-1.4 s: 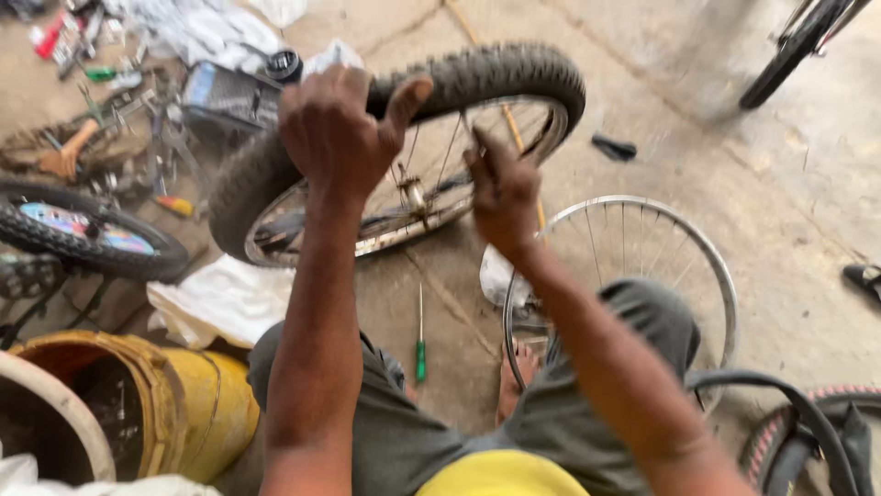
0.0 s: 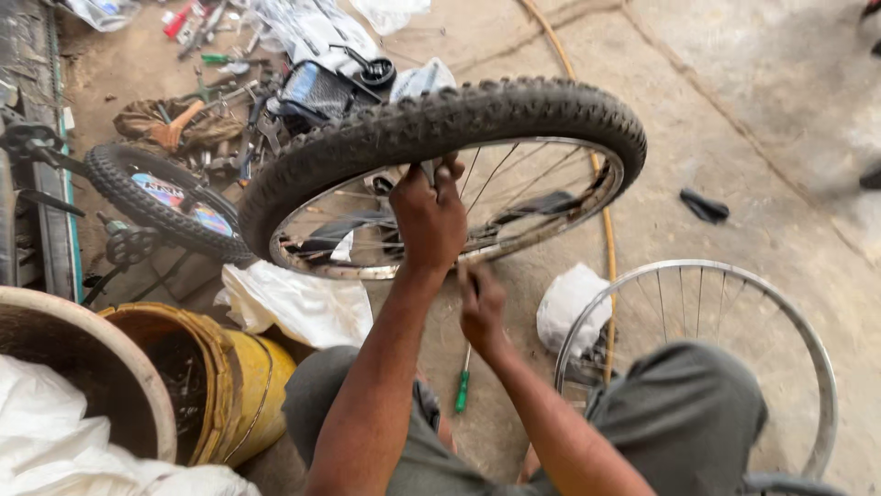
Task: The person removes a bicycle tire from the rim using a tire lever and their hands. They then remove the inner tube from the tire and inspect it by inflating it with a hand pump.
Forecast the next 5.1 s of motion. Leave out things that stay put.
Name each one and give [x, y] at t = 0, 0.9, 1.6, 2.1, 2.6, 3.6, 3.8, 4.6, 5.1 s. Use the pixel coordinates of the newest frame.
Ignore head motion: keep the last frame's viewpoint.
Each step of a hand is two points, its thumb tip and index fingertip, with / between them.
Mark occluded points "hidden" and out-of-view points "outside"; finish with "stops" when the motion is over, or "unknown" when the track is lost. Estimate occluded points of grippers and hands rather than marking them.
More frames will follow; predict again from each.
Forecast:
bicycle wheel with knobby black tire: [440, 179] [450, 189] [475, 235] [488, 272] [462, 249] [454, 246] [440, 254] [441, 294] [439, 319]
green-handled screwdriver: [464, 379] [475, 348] [801, 253] [829, 244] [731, 257] [585, 299] [550, 275] [785, 263] [721, 356]
metal tire lever: [429, 174] [455, 182] [496, 233] [533, 318] [500, 263] [479, 242] hidden hidden hidden
black inner tube: [509, 215] [525, 216] [405, 251] hidden hidden [402, 262] [546, 255] [414, 256] [409, 248]
left hand: [442, 168]/[452, 156] [462, 188]/[474, 170] [529, 259]/[527, 225] [568, 337]/[562, 280] [535, 282]/[527, 255] [502, 238]/[500, 230] [473, 241]/[457, 246] [489, 319]/[478, 301] [518, 357]/[511, 331]
right hand: [465, 277]/[464, 277] [484, 350]/[490, 352] [806, 295]/[804, 249] [826, 285]/[795, 254] [737, 317]/[737, 280] [569, 339]/[584, 316] [539, 290]/[543, 281] [807, 316]/[777, 281] [786, 437]/[780, 396]

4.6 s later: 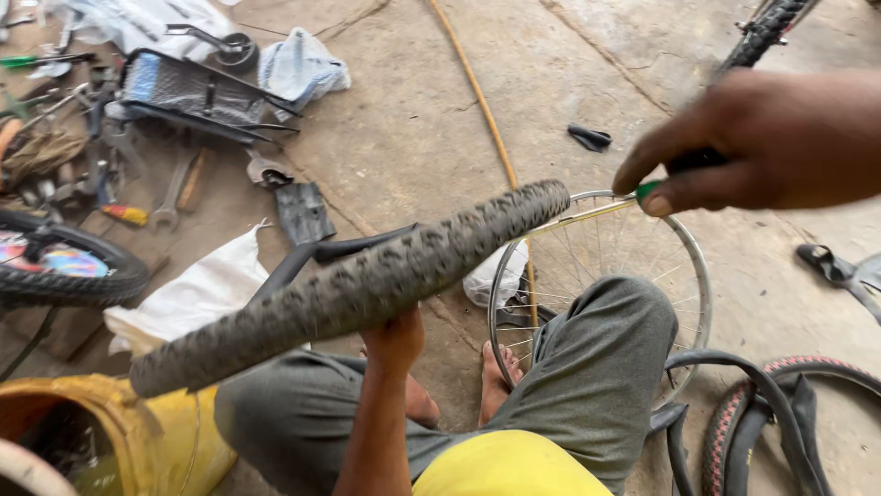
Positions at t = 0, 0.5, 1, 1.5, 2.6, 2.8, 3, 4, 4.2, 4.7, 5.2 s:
bicycle wheel with knobby black tire: [358, 282] [361, 308] [343, 261] [336, 275] [334, 270] [323, 268] [334, 297] [375, 280] [359, 257] [362, 280] [389, 240]
green-handled screwdriver: [626, 198] [631, 299] [463, 280] [592, 250] [445, 279] [445, 271] [451, 263] [579, 265] [543, 251] [425, 266] [425, 329]
black inner tube: [319, 251] [312, 244] hidden hidden hidden hidden hidden [295, 210] [314, 219] [360, 239] [401, 257]
left hand: [411, 294]/[396, 280] [446, 323]/[433, 301] [365, 265]/[365, 246] [357, 279]/[352, 275] [370, 324]/[339, 286] [394, 377]/[342, 302] [417, 286]/[361, 223] [437, 293]/[433, 210] [414, 264]/[411, 185] [377, 278]/[343, 170] [304, 259]/[234, 216]
right hand: [662, 232]/[639, 205] [667, 334]/[658, 302] [464, 308]/[469, 286] [622, 278]/[601, 238] [427, 299]/[430, 283] [425, 287]/[429, 270] [463, 274]/[459, 264] [613, 290]/[594, 273] [575, 283]/[565, 263] [424, 253]/[422, 250] [469, 234]/[467, 229]

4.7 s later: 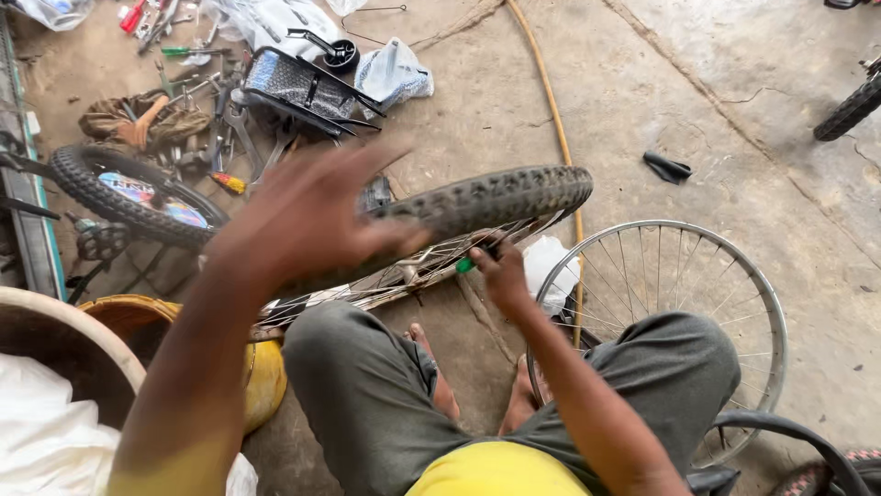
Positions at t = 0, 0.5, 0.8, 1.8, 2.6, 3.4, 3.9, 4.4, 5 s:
bicycle wheel with knobby black tire: [406, 245] [437, 219] [468, 211] [486, 197] [472, 207] [476, 192] [476, 195] [476, 211] [498, 186]
green-handled screwdriver: [471, 260] [457, 325] stops
metal tire lever: hidden hidden hidden [499, 271] hidden [525, 173] [450, 227] [474, 195] [503, 157]
black inner tube: [412, 213] [445, 236] [447, 245] [512, 221] [456, 242] [428, 243] [450, 241] [506, 225] [449, 248]
left hand: [419, 245]/[407, 148] [362, 222]/[313, 176] [477, 185]/[420, 147] [539, 147]/[481, 113] [514, 207]/[470, 171] [495, 166]/[448, 106] [416, 181]/[374, 136] [493, 211]/[436, 186] [471, 175]/[432, 132]
right hand: [473, 250]/[472, 247] [518, 237]/[517, 233] [529, 187]/[506, 193] [528, 228]/[516, 238] [620, 176]/[613, 174] [515, 196]/[513, 202] [491, 246]/[481, 232] [578, 151]/[574, 166] [503, 157]/[504, 153]

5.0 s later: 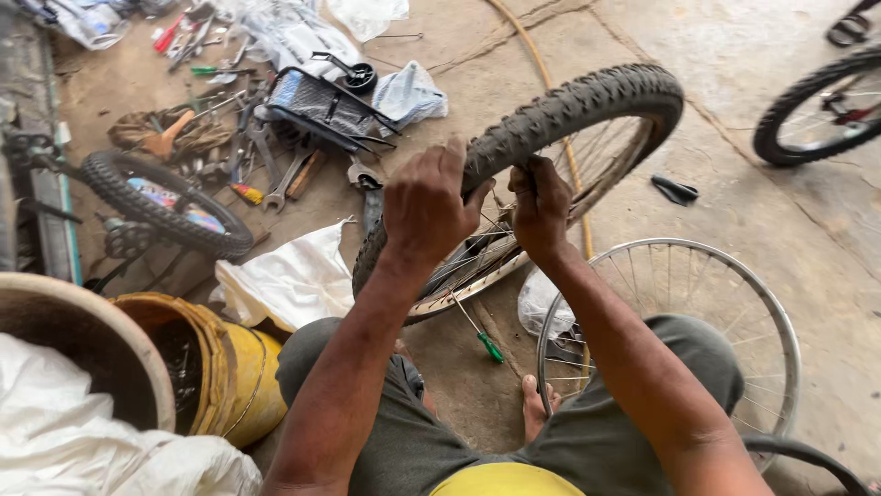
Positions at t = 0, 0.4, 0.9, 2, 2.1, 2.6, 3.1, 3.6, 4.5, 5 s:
bicycle wheel with knobby black tire: [516, 196] [521, 186] [525, 172] [543, 165] [534, 165] [513, 167] [534, 166] [546, 176] [544, 165] [540, 167]
metal tire lever: [523, 168] hidden hidden hidden hidden [477, 307] stops
black inner tube: [468, 255] [454, 253] [519, 222] [528, 139] [513, 146] [493, 147] [525, 156] [522, 166] [566, 158] [566, 169]
left hand: [490, 185]/[455, 144] [522, 158]/[472, 142] [555, 122]/[519, 101] [519, 152]/[484, 92] [488, 162]/[444, 114] [492, 142]/[434, 109] [480, 108]/[459, 102] [466, 163]/[429, 153] [466, 173]/[427, 131] [446, 157]/[407, 164]
right hand: [520, 170]/[521, 166] [485, 195]/[474, 190] [398, 304]/[397, 291] [438, 240]/[436, 231] [454, 250]/[451, 243] [420, 234]/[419, 213] [420, 253]/[428, 232] [419, 235]/[419, 216] [446, 215]/[449, 193] [421, 221]/[424, 222]

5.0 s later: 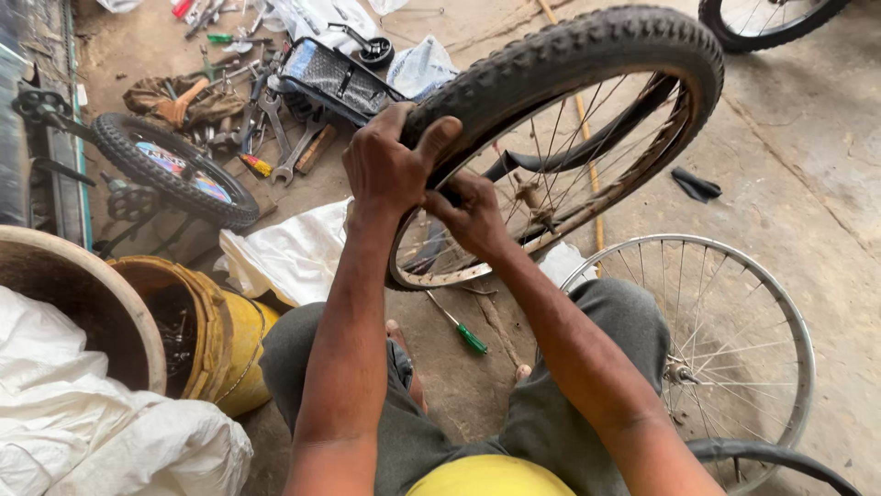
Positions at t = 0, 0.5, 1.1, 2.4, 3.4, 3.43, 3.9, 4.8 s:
bicycle wheel with knobby black tire: [551, 149] [510, 171] [515, 165] [480, 166] [480, 166] [482, 169] [488, 141] [489, 155]
black inner tube: [578, 152] [483, 164] [514, 126] [455, 98] [476, 128] [478, 130] [493, 141] [489, 148]
left hand: [451, 131]/[412, 139] [423, 105]/[394, 122] [494, 144]/[456, 122] [450, 127]/[429, 141] [475, 174]/[459, 174] [477, 174]/[460, 175] [493, 194]/[473, 190] [495, 206]/[473, 193]
right hand: [423, 199]/[427, 200] [456, 250]/[462, 257] [477, 198]/[472, 210] [452, 191]/[442, 185] [479, 181]/[458, 183] [477, 180]/[457, 183] [486, 200]/[468, 196] [482, 210]/[465, 200]

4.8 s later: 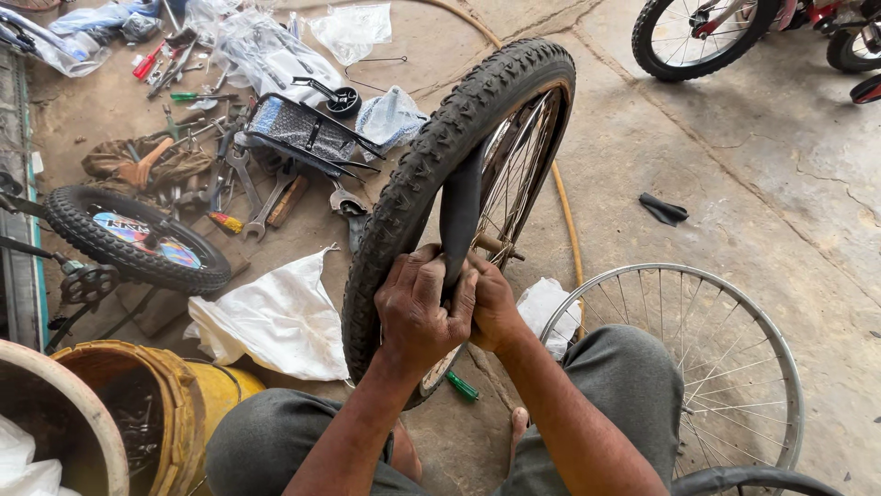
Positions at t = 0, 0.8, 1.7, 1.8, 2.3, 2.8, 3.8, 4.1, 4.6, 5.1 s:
black inner tube: [461, 207] [460, 215] [465, 215] [465, 216] [466, 217] [473, 212] [482, 206] [467, 209] [439, 193] [462, 191]
left hand: [471, 269]/[448, 258] [475, 273]/[451, 259] [477, 278]/[454, 263] [476, 278]/[453, 263] [476, 277]/[454, 265] [481, 280]/[456, 266] [481, 267]/[460, 272] [460, 241]/[440, 266] [439, 221]/[417, 232] [451, 206]/[402, 167]
right hand: [460, 265]/[442, 255] [461, 272]/[442, 257] [465, 266]/[448, 262] [461, 275]/[445, 260] [471, 268]/[452, 264] [480, 266]/[460, 269] [489, 259]/[471, 262] [477, 255]/[459, 267] [472, 254]/[458, 267] [483, 245]/[467, 254]

